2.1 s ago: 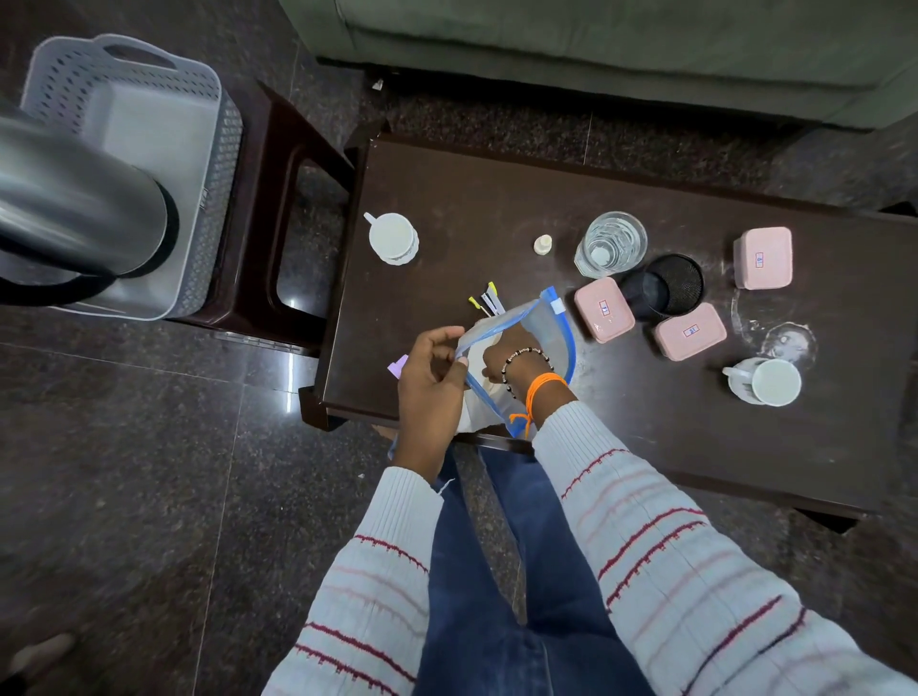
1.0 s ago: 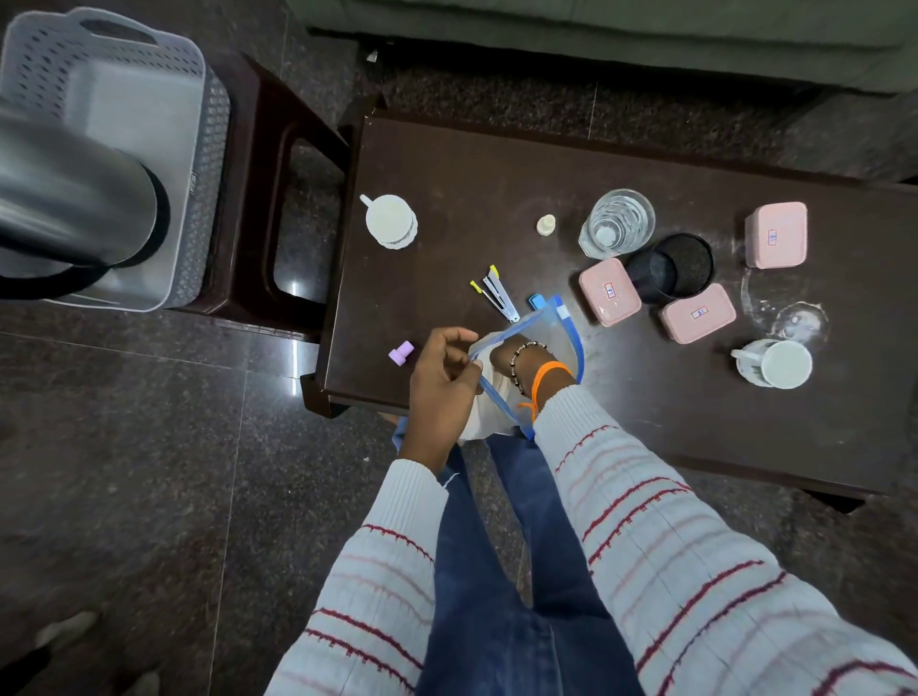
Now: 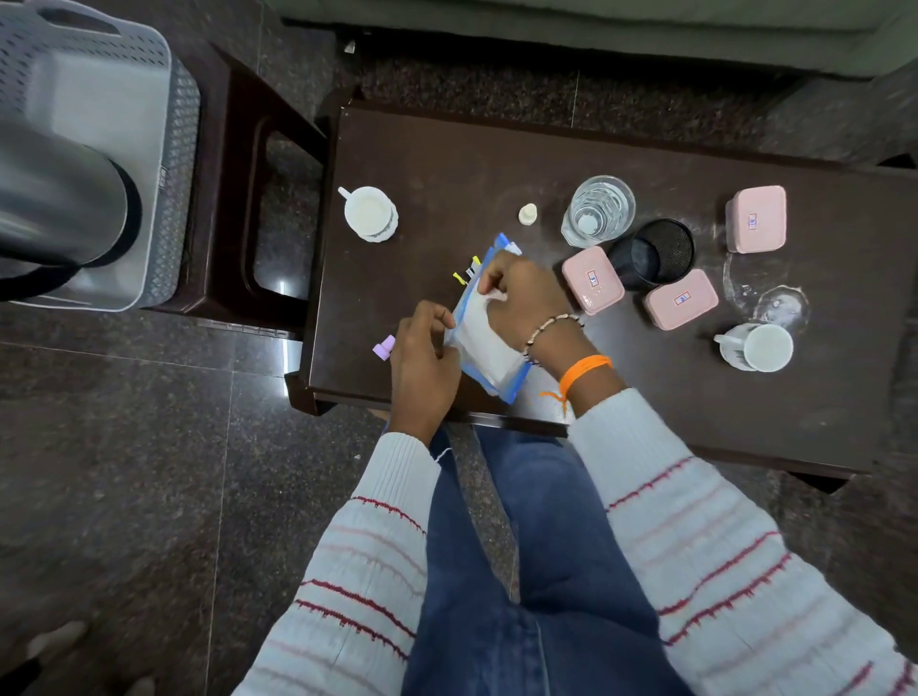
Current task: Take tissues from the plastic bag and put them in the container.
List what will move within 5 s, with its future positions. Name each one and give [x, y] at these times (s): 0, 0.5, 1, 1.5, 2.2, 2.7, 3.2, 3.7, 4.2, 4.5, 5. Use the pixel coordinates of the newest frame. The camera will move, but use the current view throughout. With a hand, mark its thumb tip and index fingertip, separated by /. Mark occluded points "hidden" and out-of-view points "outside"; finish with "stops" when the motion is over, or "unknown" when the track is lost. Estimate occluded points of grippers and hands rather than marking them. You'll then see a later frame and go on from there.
clear zip bag with blue seal: [485, 337] [473, 368] [527, 362] [531, 384] [524, 382] [495, 375] [488, 363] [482, 390] [494, 398] [506, 391] [519, 371]
folded white tissues: [488, 333] [510, 322] [648, 261] [662, 244] [655, 250] [656, 239] stops
left hand: [443, 350]/[454, 327] [462, 317]/[473, 330] [520, 342]/[541, 325] [532, 353]/[560, 336] [515, 345]/[531, 341] [470, 337]/[482, 319] [440, 293]/[483, 302] [452, 387]/[461, 335] [445, 353]/[443, 368] [443, 364]/[424, 349] [494, 367]/[494, 360]
right hand: [504, 294]/[482, 286] [513, 326]/[503, 286] [656, 266]/[655, 259] [701, 245]/[693, 229] [683, 255]/[669, 237] [589, 341]/[571, 319] [556, 327]/[563, 320] [550, 380]/[542, 327] [557, 352]/[556, 353] [566, 367]/[580, 355] [623, 326]/[608, 313]

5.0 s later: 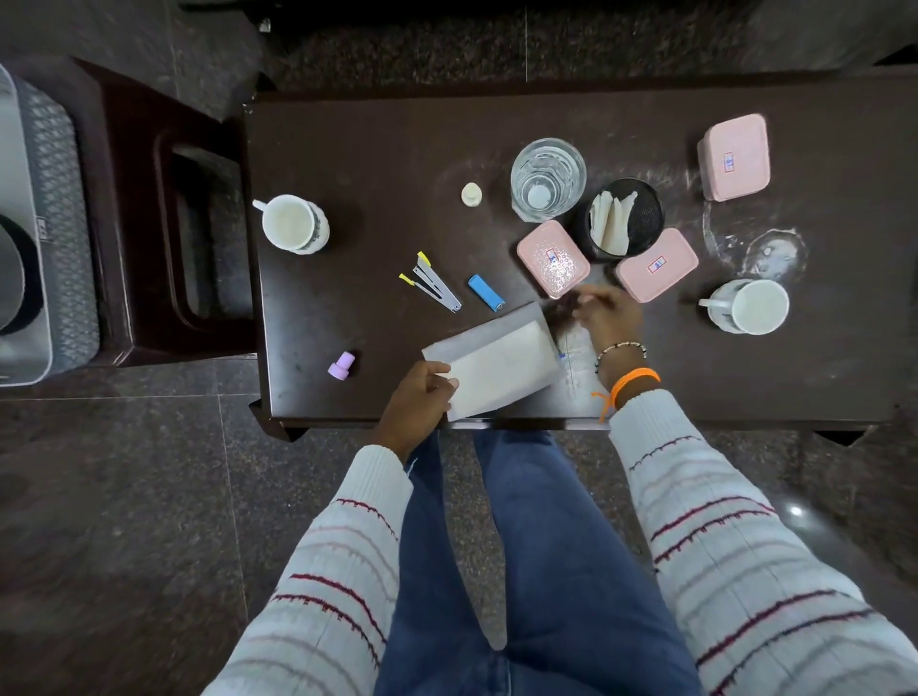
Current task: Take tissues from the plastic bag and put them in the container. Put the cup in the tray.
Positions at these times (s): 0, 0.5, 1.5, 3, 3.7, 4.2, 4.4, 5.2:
black mesh container: [621, 220] [627, 202] [622, 180] stops
white mug: [294, 224] [294, 224] [294, 224] [290, 220] [476, 278] [585, 282] [598, 288] [481, 291]
white mug: [753, 306] [753, 306] [753, 306] [753, 306] [753, 306] [753, 306] [754, 306] [593, 293]
left hand: [451, 378]/[451, 369] [467, 350]/[466, 340] [528, 240]/[515, 200] [308, 241]/[321, 239] [456, 301]/[473, 313] [553, 294]/[568, 310] [569, 294]/[579, 308] [455, 310]/[470, 324]
right hand: [590, 309]/[573, 296] [634, 238]/[637, 232] [646, 222]/[647, 208] [472, 320]/[462, 321] [573, 316]/[571, 317] [729, 323]/[704, 322] [736, 322]/[723, 313] [600, 316]/[613, 316]

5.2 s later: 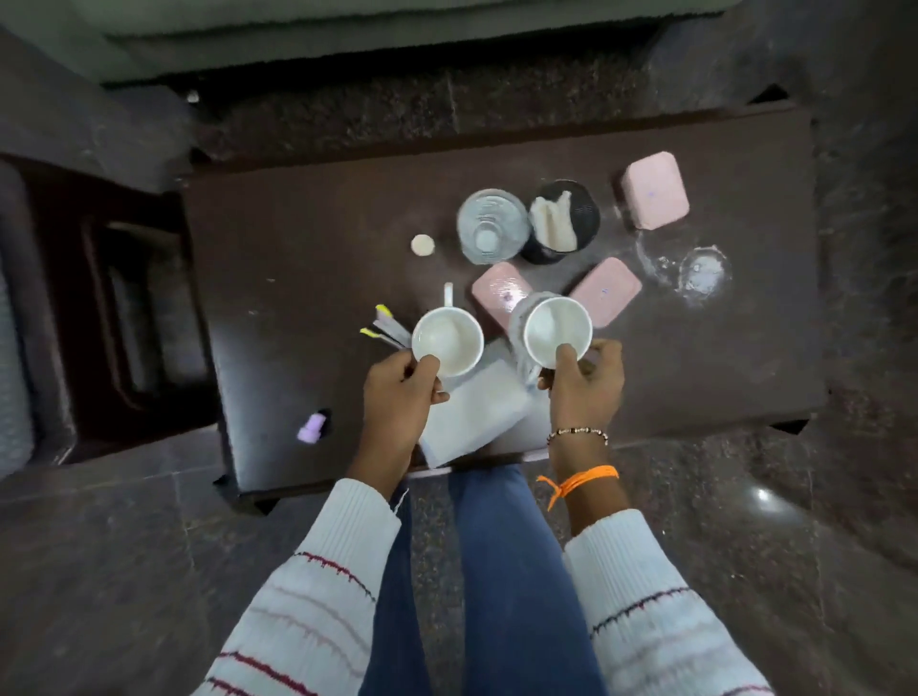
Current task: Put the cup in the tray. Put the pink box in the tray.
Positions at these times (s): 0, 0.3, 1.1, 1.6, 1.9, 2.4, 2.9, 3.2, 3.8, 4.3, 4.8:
white mug: [448, 342] [215, 399] outside outside outside stops
white mug: [554, 330] [306, 348] outside outside stops
pink lidded box: [501, 291] [501, 291] [501, 291] [501, 291] [501, 291] [501, 291] [501, 291] [501, 291] [516, 305] [289, 352] outside
pink lidded box: [607, 291] [607, 291] [607, 291] [607, 291] [607, 291] [607, 291] [607, 291] [607, 291] [594, 297] [354, 324] outside
left hand: [424, 361]/[441, 374] [202, 423]/[208, 435] outside outside outside [205, 435]/[219, 429] [463, 353]/[467, 333] [500, 334]/[489, 330] [501, 327]/[495, 317] [257, 384]/[255, 365] outside
right hand: [563, 350]/[575, 350] [339, 361]/[330, 361] outside outside outside [294, 398]/[274, 401] [547, 347]/[539, 353] [587, 326]/[597, 329] [590, 329]/[596, 332] [391, 347]/[384, 351] [26, 329]/outside

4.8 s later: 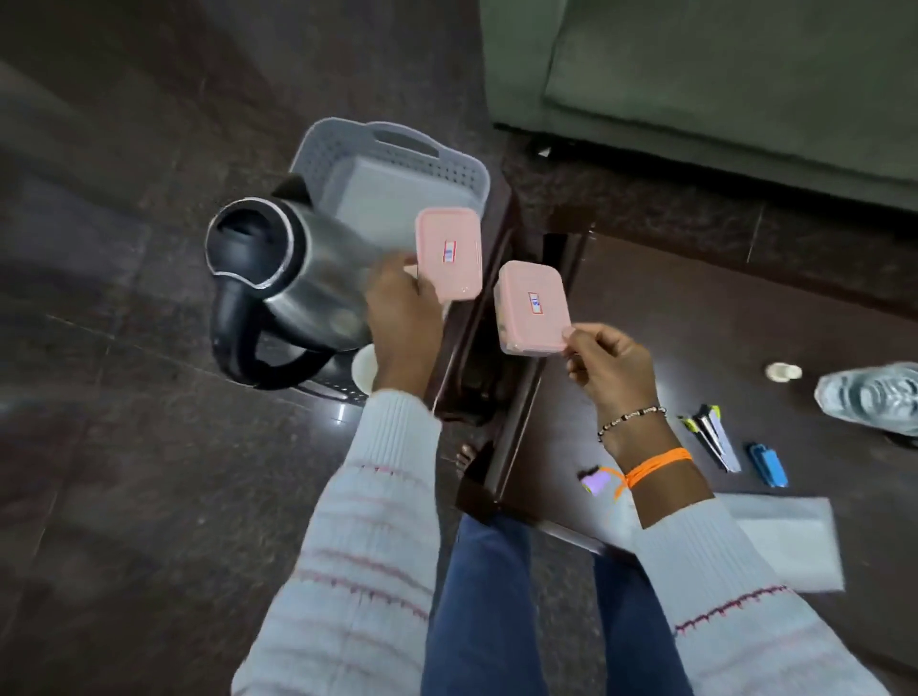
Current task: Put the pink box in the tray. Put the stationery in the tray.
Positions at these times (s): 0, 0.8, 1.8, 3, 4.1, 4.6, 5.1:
pink lidded box: [449, 253] [437, 233] stops
pink lidded box: [532, 306] [432, 208] [393, 206] stops
yellow and silver stapler: [713, 438] [713, 438] [713, 438] [689, 423] [388, 148] [362, 170] [364, 188]
small blue stapler: [767, 465] [767, 465] [767, 465] [762, 453] [448, 180] [450, 188] [452, 192]
left hand: [410, 277]/[409, 256] [381, 308]/[385, 265] [530, 361]/[544, 343] [711, 438]/[691, 441] [388, 169]/[365, 161] [361, 190]/[350, 176] [567, 315]/[577, 313]
right hand: [564, 331]/[562, 331] [455, 231]/[445, 229] [585, 347]/[569, 342] [768, 454]/[773, 444] [466, 194]/[449, 178] [468, 185]/[451, 174] [607, 317]/[600, 310]

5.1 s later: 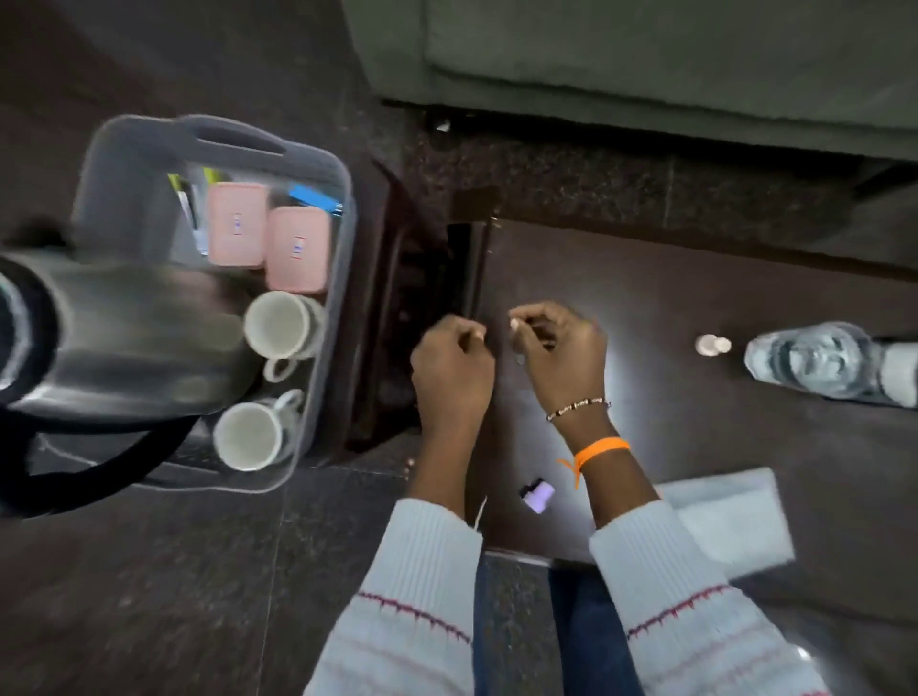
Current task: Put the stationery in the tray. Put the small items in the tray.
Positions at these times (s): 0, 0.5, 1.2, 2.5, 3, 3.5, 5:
pink lidded box: outside outside outside outside outside outside [779, 456]
small purple bottle: [538, 495] [543, 499] [525, 439] [273, 183] [277, 175] stops
small cream bottle: [713, 344] [713, 344] [635, 374] [336, 204] stops
left hand: [469, 333]/[482, 327] [559, 507]/[493, 487] [536, 442]/[524, 453] [251, 211]/[248, 197] [534, 380]/[552, 373] [808, 468]/[848, 473] [712, 444]/[738, 442]
right hand: [517, 326]/[507, 319] [679, 393]/[669, 365] [662, 383]/[630, 373] [418, 288]/[396, 280] [602, 363]/[585, 353] [889, 483]/[874, 467] [786, 490]/[796, 502]

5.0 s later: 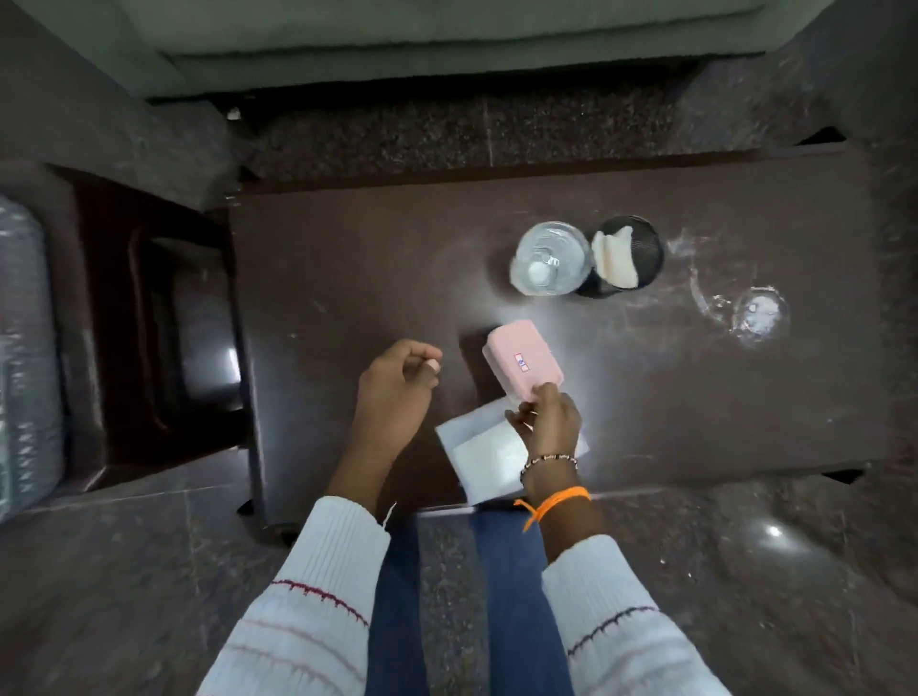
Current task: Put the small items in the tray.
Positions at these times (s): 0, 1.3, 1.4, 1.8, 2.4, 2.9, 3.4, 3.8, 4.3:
clear zip bag with blue seal: [491, 452] [491, 452] [491, 452] [508, 439] [433, 444] [207, 419] outside outside outside
pink lidded box: [524, 360] outside outside outside outside outside outside outside outside
left hand: [427, 366]/[444, 358] [5, 442]/outside [88, 442]/[91, 434] [326, 472]/[342, 467] [397, 473]/[362, 417] [146, 460]/[148, 448] outside outside outside
right hand: [534, 390]/[532, 398] [78, 374]/[81, 382] [172, 394]/[166, 395] [456, 452]/[441, 406] [414, 427]/[414, 415] [289, 397]/[301, 366] outside outside outside

